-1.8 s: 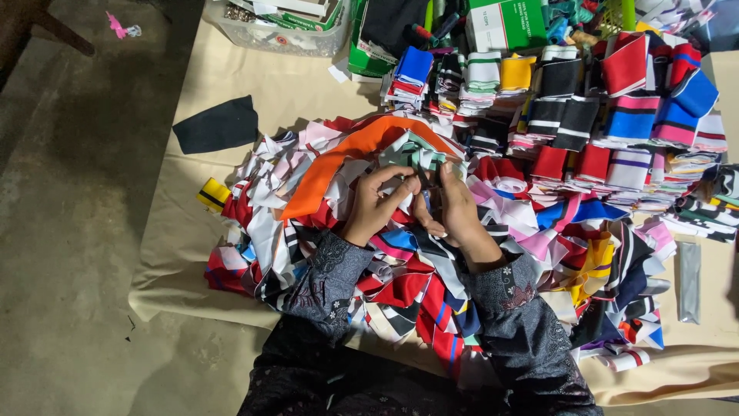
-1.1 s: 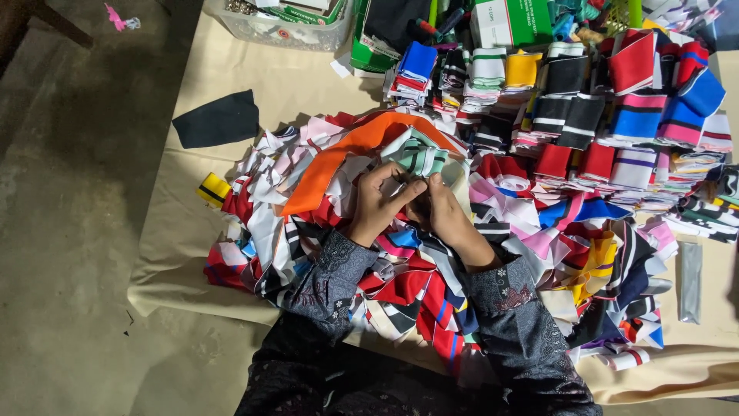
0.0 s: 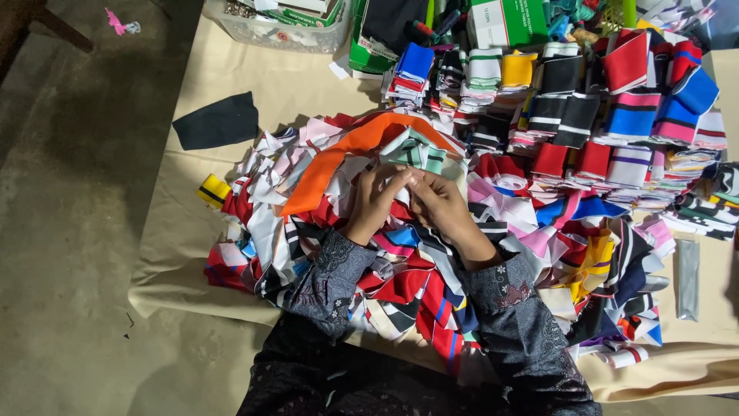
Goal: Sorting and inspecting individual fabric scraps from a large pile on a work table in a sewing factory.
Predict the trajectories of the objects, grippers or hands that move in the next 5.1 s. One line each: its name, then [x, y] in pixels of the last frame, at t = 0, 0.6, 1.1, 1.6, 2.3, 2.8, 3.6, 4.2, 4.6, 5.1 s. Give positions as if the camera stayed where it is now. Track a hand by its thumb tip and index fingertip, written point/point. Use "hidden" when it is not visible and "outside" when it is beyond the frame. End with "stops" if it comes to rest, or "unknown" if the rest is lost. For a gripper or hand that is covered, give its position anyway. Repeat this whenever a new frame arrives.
small thread snips: hidden hidden [423, 194] [426, 192] [424, 179] [428, 183] [423, 182] [424, 195] [436, 184] [449, 177]
left hand: [410, 170]/[417, 180] [408, 166]/[421, 166] [414, 174]/[415, 172] [396, 164]/[418, 157] [415, 174]/[416, 171] [399, 163]/[405, 161] [411, 171]/[417, 171] [412, 176]/[414, 173] [390, 158]/[395, 141] [397, 158]/[410, 123]
right hand: [411, 173]/[411, 194] [407, 177]/[409, 191] [423, 174]/[410, 186] [424, 175]/[411, 183] [407, 178]/[409, 181] [403, 183]/[407, 188] [433, 169]/[414, 184] [418, 176]/[407, 190] [439, 161]/[421, 172] [455, 156]/[434, 162]

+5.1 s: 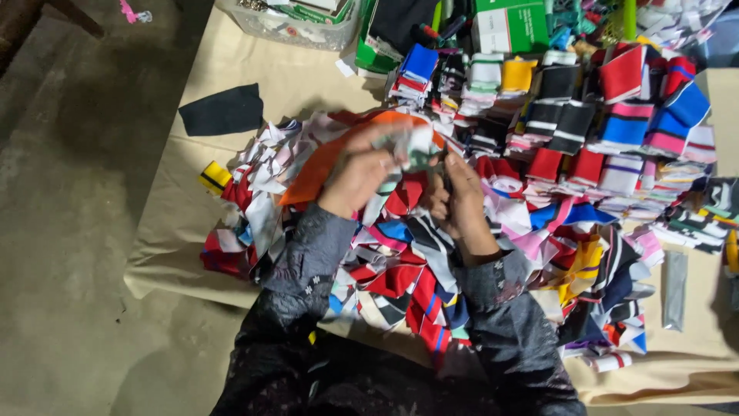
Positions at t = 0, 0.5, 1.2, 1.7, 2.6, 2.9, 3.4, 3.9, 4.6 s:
mint green striped fabric strip: [413, 151] [405, 145] [409, 147] [397, 148] [406, 154] [400, 147] [395, 146] stops
small thread snips: [445, 176] hidden hidden hidden hidden hidden hidden [413, 165] [414, 166]
left hand: [395, 154]/[409, 121] [411, 145]/[428, 121] [404, 150]/[415, 134] [381, 131]/[390, 118] [408, 157]/[415, 143] [388, 134]/[394, 120] [385, 131]/[384, 116] [392, 143]/[388, 115] [387, 137]/[387, 122]
right hand: [451, 155]/[430, 161] [508, 132]/[492, 129] [449, 178]/[462, 179] [432, 144]/[415, 149] [440, 142]/[427, 149] [437, 140]/[420, 147] [410, 148]/[398, 170] [416, 144]/[404, 167] [418, 147]/[401, 162]

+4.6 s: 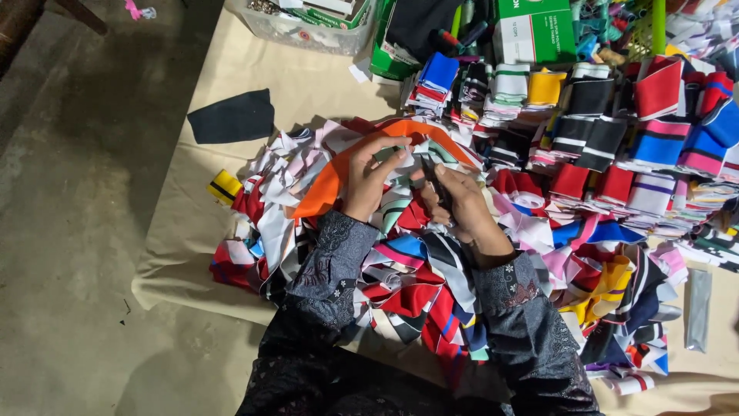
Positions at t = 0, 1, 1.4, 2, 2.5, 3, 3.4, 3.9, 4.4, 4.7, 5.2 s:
small thread snips: [435, 183] [435, 203] [436, 200] hidden hidden hidden hidden hidden hidden hidden hidden
left hand: [408, 152]/[408, 137] [420, 169]/[421, 171] [422, 169]/[423, 170] [402, 147]/[410, 134] [409, 151]/[410, 141] [418, 161]/[413, 139] [421, 160]/[416, 138] [422, 165]/[415, 137] [423, 169]/[420, 136] [422, 171]/[420, 137] [420, 161]/[423, 140]
right hand: [440, 164]/[422, 179] [431, 175]/[411, 185] [430, 172]/[421, 188] [434, 168]/[422, 180] [431, 170]/[420, 182] [426, 172]/[420, 184] [428, 171]/[420, 183] [427, 170]/[418, 183] [431, 169]/[423, 182] stops

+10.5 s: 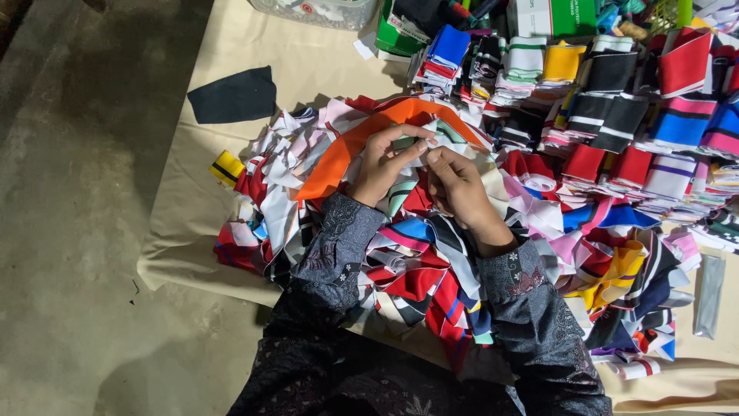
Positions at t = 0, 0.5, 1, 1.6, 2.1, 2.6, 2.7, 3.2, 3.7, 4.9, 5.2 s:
left hand: [428, 143]/[432, 133] [429, 144]/[434, 135] [428, 144]/[433, 135] [428, 144]/[434, 133] [428, 144]/[433, 135] [427, 142]/[433, 133] [427, 143]/[434, 136] [426, 143]/[432, 142] [430, 144]/[426, 146] stops
right hand: [433, 150]/[425, 167] [434, 150]/[425, 168] [435, 150]/[426, 168] [433, 150]/[425, 168] [433, 151]/[425, 168] [432, 150]/[424, 168] [432, 151]/[423, 168] [429, 153]/[421, 170] [421, 157]/[418, 175] stops

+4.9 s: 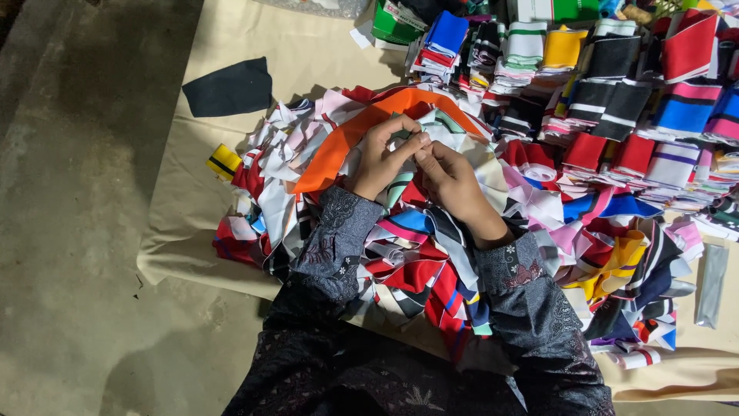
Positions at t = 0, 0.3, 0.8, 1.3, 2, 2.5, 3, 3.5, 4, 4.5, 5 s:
small thread snips: hidden hidden hidden hidden hidden hidden [441, 158] [441, 174] [438, 168] hidden hidden
left hand: [428, 136]/[421, 140] [428, 136]/[421, 140] [429, 135]/[421, 140] [428, 136]/[422, 140] [423, 125]/[429, 128] [424, 131]/[435, 116] [432, 138]/[438, 126] [429, 137]/[430, 135] [431, 135]/[433, 129] [419, 128]/[424, 100] [424, 134]/[428, 104]
right hand: [417, 150]/[415, 168] [416, 150]/[415, 168] [415, 153]/[415, 169] [416, 151]/[416, 168] [426, 146]/[420, 160] [450, 132]/[439, 144] [447, 140]/[432, 151] [435, 145]/[415, 147] [433, 143]/[421, 152] [449, 133]/[441, 143] [440, 135]/[434, 149]

